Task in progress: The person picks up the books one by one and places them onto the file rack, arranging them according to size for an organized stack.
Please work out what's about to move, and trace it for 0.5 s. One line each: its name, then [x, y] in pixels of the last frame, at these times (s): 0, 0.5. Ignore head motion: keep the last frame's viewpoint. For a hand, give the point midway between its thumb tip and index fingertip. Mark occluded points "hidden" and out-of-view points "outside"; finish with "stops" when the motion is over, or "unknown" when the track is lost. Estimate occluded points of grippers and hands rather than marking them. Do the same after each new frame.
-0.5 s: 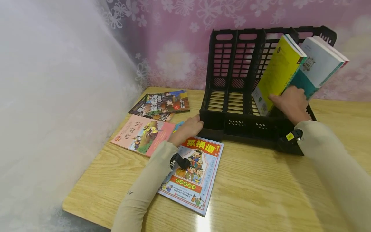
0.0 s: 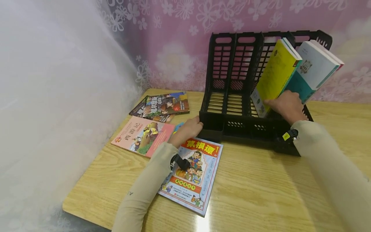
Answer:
right hand: [274, 102] [273, 112]

